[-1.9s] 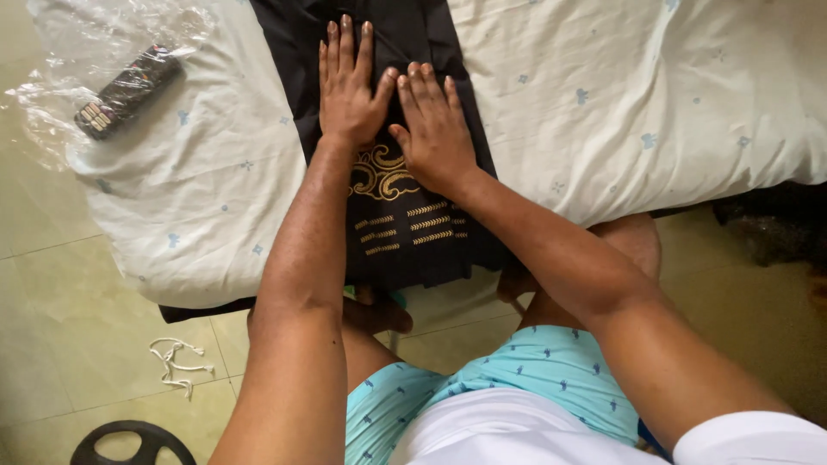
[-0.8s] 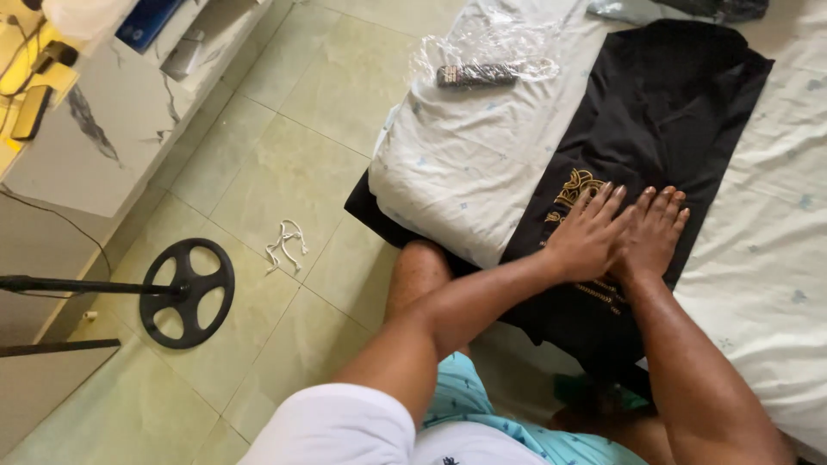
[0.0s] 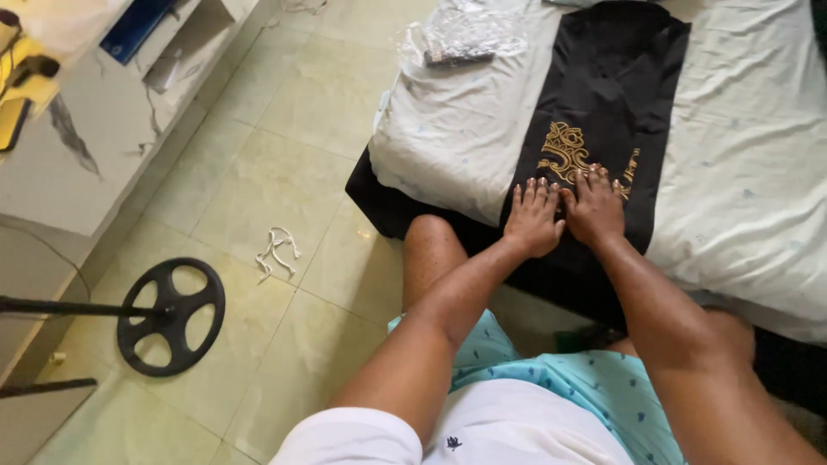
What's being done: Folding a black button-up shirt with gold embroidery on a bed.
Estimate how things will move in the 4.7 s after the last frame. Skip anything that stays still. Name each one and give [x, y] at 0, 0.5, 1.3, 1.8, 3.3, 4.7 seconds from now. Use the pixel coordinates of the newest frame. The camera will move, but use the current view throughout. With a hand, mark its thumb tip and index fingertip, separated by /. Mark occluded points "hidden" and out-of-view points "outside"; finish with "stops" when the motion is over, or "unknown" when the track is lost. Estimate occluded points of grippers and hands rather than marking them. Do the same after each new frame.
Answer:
black shirt with gold embroidery: [600, 139] [600, 139] [600, 139] [600, 139] [584, 174] [563, 207]
left hand: [567, 219]/[558, 181] [554, 209]/[545, 178] [550, 207]/[544, 171] [556, 231]/[545, 171] [499, 211]/[492, 216] [491, 265]/[495, 267]
right hand: [570, 191]/[585, 169] [559, 182]/[577, 168] [551, 177]/[572, 152] [553, 185]/[573, 158] [618, 267]/[624, 272] [586, 292]/[578, 292]

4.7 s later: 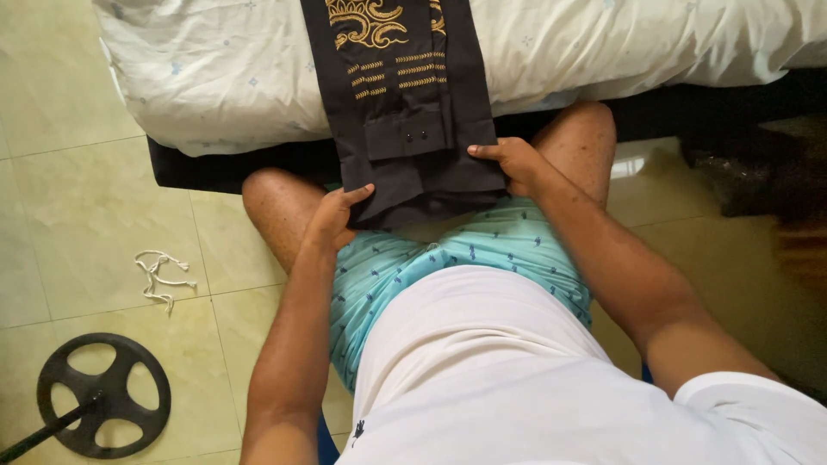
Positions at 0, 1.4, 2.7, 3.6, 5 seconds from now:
black shirt with gold embroidery: [401, 78] [383, 16] [393, 40] [389, 32] [394, 48]
left hand: [371, 185]/[379, 183] outside [359, 197]/[368, 183] [395, 139]/[386, 108] [378, 154]/[382, 151]
right hand: [472, 149]/[466, 153] outside [482, 167]/[470, 162] [445, 113]/[442, 109] [437, 134]/[451, 142]

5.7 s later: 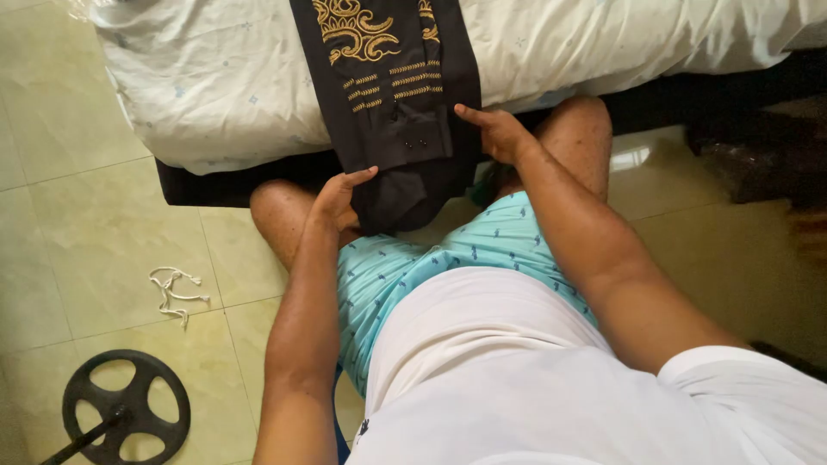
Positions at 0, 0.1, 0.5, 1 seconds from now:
left hand: [375, 168]/[386, 169] [376, 169]/[388, 172] [377, 173]/[389, 178] [355, 162]/[340, 163]
right hand: [462, 109]/[456, 124] [455, 113]/[443, 129] [445, 130]/[443, 139] [460, 127]/[472, 117]

